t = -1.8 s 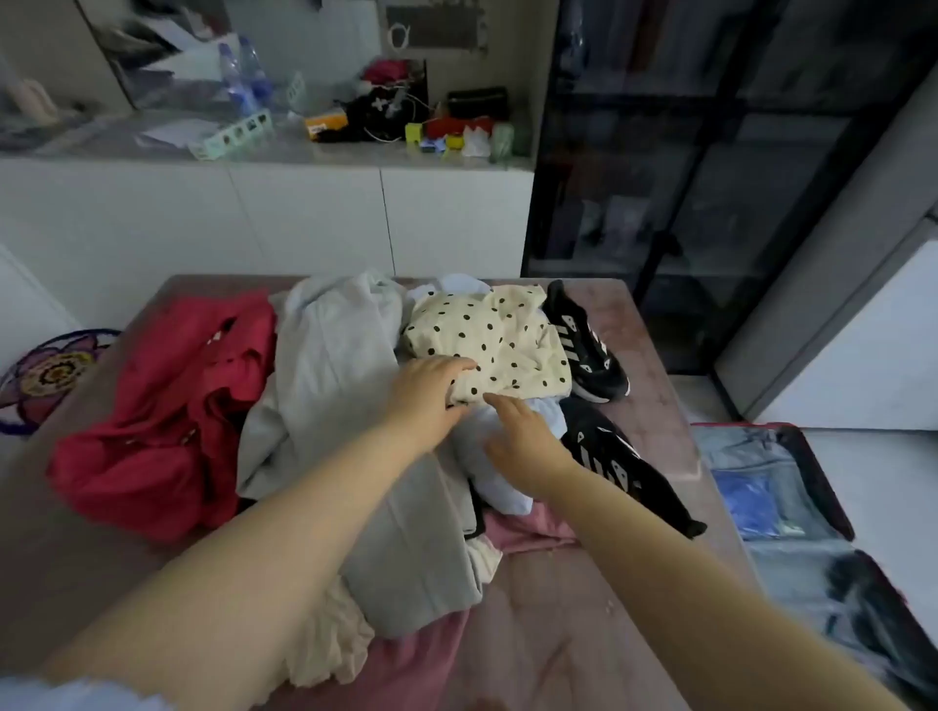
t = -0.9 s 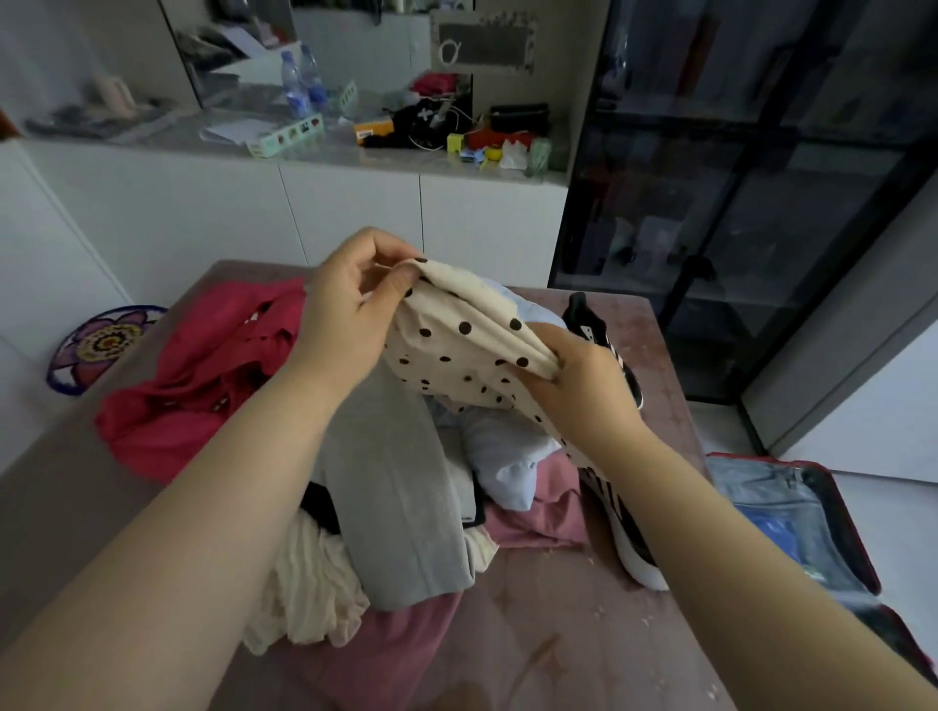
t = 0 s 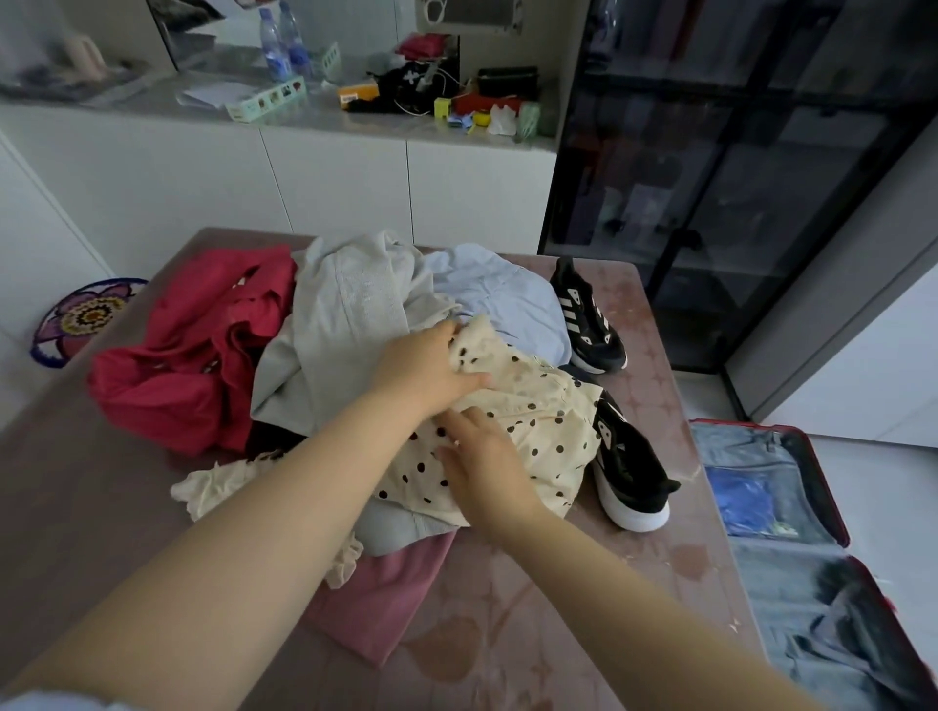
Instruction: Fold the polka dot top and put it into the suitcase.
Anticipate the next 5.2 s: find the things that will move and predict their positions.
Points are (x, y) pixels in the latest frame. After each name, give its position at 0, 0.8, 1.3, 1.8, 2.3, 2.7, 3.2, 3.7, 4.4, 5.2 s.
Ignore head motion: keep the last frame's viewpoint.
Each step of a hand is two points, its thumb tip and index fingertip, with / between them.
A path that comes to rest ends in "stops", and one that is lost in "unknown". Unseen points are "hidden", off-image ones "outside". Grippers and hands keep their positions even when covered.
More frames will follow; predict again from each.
cream polka dot top: (506, 425) (437, 298) (411, 389) (406, 416) (415, 417) (413, 418) (424, 438) (423, 434) (432, 451) (424, 430)
left hand: (494, 369)/(462, 330) (188, 124)/(170, 116) (259, 362)/(252, 355) (263, 458)/(241, 376) (318, 480)/(338, 437) (358, 486)/(346, 469) (319, 486)/(318, 487) (327, 501)/(337, 473) (339, 518)/(345, 525) (327, 481)/(309, 450)
right hand: (447, 448)/(428, 414) (598, 233)/(592, 233) (571, 440)/(576, 405) (561, 460)/(570, 414) (544, 546)/(554, 522) (543, 547)/(557, 524) (621, 480)/(634, 466) (529, 606)/(511, 556) (536, 617)/(521, 570) (401, 497)/(420, 480)

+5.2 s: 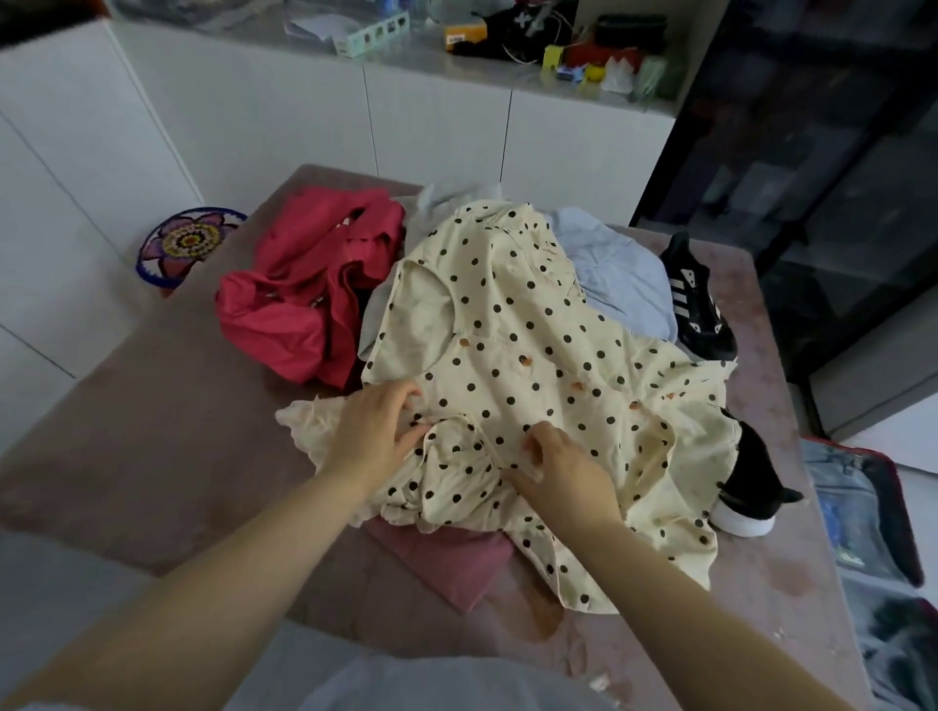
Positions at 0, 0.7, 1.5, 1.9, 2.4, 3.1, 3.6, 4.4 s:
cream polka dot top: (535, 396) (526, 401) (528, 391) (527, 392) (527, 399) (529, 410) (556, 415) (573, 417)
left hand: (431, 431)/(418, 398) (499, 211)/(486, 191) (492, 247)/(506, 232) (466, 215)/(474, 204) (397, 239)/(437, 218) (589, 357)/(608, 311) (636, 461)/(632, 398) (682, 401)/(681, 371)
right hand: (506, 459)/(525, 445) (513, 333)/(507, 287) (517, 254)/(492, 191) (575, 261)/(594, 258) (484, 366)/(479, 331) (690, 452)/(727, 414) (688, 446)/(697, 461) (702, 411)/(691, 401)

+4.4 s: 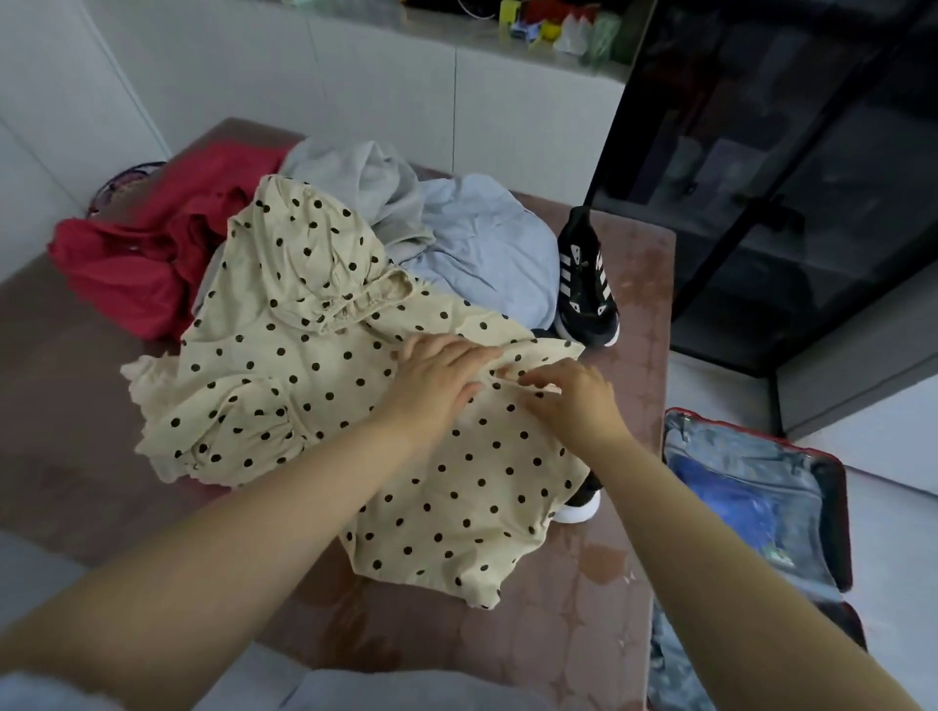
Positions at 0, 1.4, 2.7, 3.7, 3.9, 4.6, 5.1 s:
cream polka dot top: (374, 388) (383, 389) (353, 390) (376, 375) stops
left hand: (481, 379)/(494, 348) (447, 296)/(441, 300) (407, 277)/(386, 273) (441, 394)/(446, 393) (421, 456)/(455, 453) (482, 430)/(486, 437) (474, 425)/(478, 436)
right hand: (523, 392)/(518, 381) (559, 429)/(538, 403) (482, 426)/(489, 424) (536, 435)/(559, 386) (457, 465)/(477, 472) (489, 466)/(487, 455) (483, 480)/(481, 469)

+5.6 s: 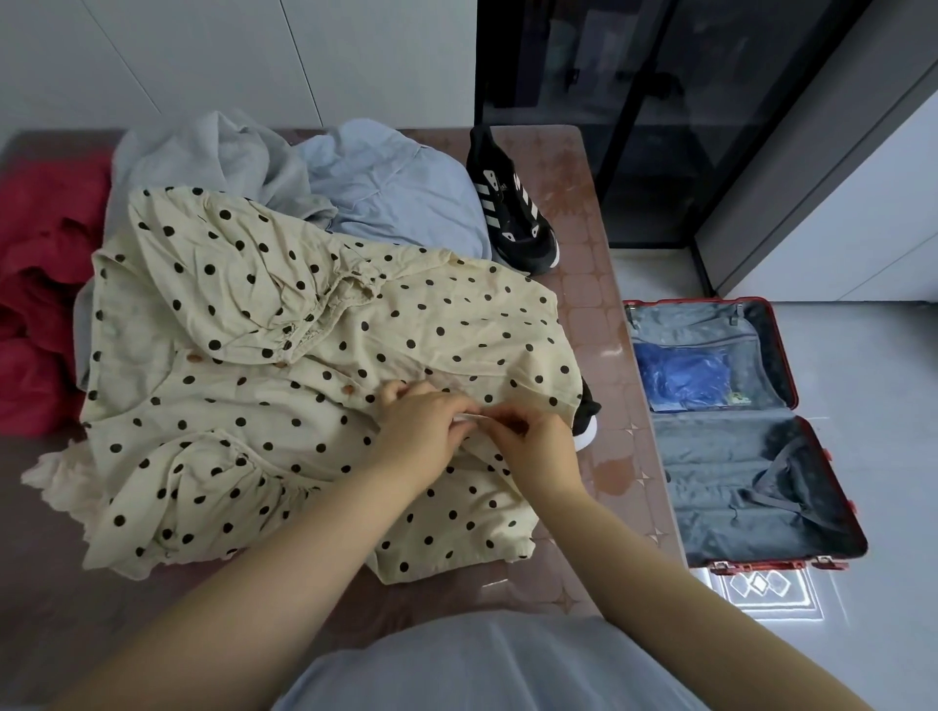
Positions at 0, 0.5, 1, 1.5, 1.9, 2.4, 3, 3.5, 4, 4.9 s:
left hand: (481, 408)/(488, 398) (459, 444)/(462, 438) (447, 427)/(458, 425) (467, 429)/(465, 426) (473, 430)/(472, 414) (474, 404)/(471, 392) (468, 404)/(476, 408) (470, 415)/(483, 416) (470, 416)/(479, 415) (477, 438)/(475, 416)
right hand: (483, 416)/(480, 412) (476, 422)/(478, 431) (471, 411)/(470, 411) (473, 427)/(467, 428) (474, 423)/(472, 426) (468, 429)/(467, 419) (489, 420)/(474, 422) (480, 434)/(479, 425) (484, 426)/(475, 420) (486, 429)/(475, 428)

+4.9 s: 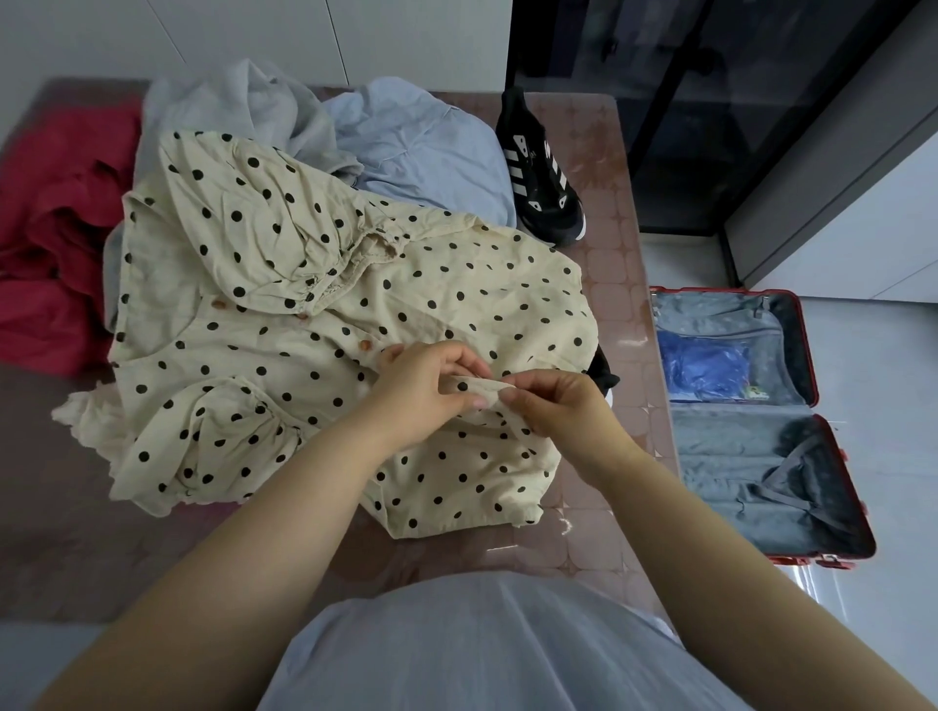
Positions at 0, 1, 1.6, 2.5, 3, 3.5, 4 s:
cream polka dot top: (350, 333) (351, 333) (350, 333) (350, 332) (351, 334) (356, 340) (363, 367)
left hand: (493, 401)/(493, 378) (498, 389)/(497, 355) (485, 373)/(492, 366) (486, 371)/(489, 356) (463, 411)/(463, 386) (433, 546)/(435, 484) (382, 554)/(422, 503)
right hand: (502, 393)/(491, 391) (495, 394)/(491, 380) (495, 387)/(490, 380) (499, 382)/(492, 391) (526, 372)/(526, 357) (505, 506)/(502, 503) (536, 558)/(501, 555)

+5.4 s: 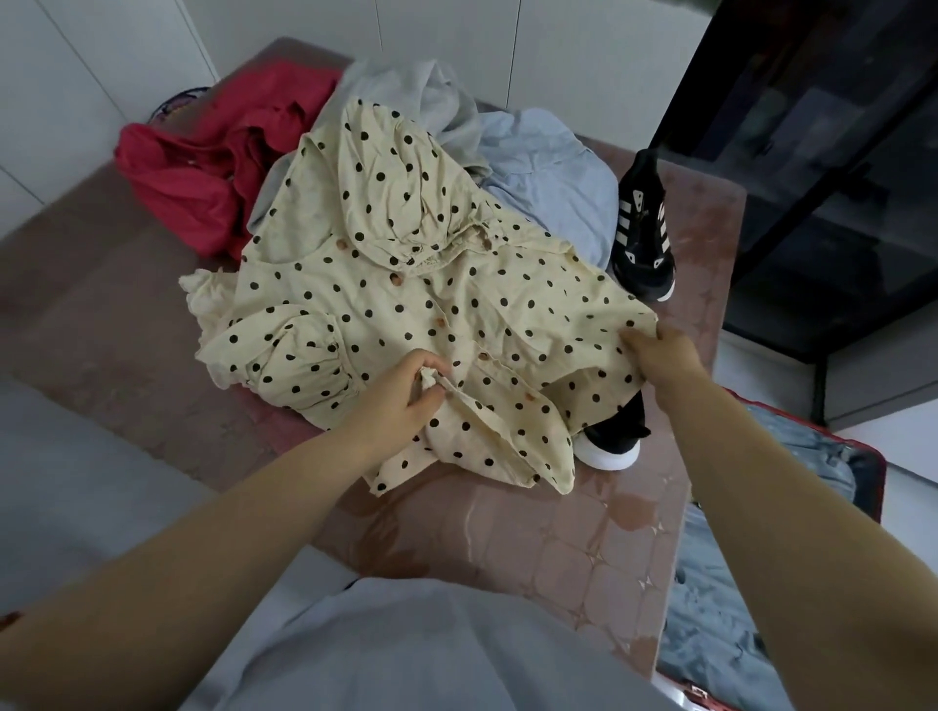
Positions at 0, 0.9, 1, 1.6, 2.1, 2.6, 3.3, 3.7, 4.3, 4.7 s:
cream polka dot top: (425, 315) (313, 267) (310, 287) (341, 265) (340, 260) (354, 272) (399, 351) (364, 388) (353, 379) (378, 367)
left hand: (443, 382)/(453, 372) (204, 365)/(171, 370) (197, 384)/(172, 379) (266, 390)/(301, 339) (235, 374)/(280, 369) (308, 449)/(349, 383) (371, 507)/(401, 483) (329, 546)/(360, 521) (324, 313)/(336, 283) (378, 341)/(398, 273)
right hand: (625, 327)/(633, 327) (340, 28)/(370, 29) (326, 76)/(359, 71) (319, 386)/(321, 323) (325, 474)/(308, 434) (422, 410)/(410, 409) (459, 571)/(459, 521) (487, 551)/(451, 537) (428, 348)/(439, 347) (457, 312)/(491, 325)

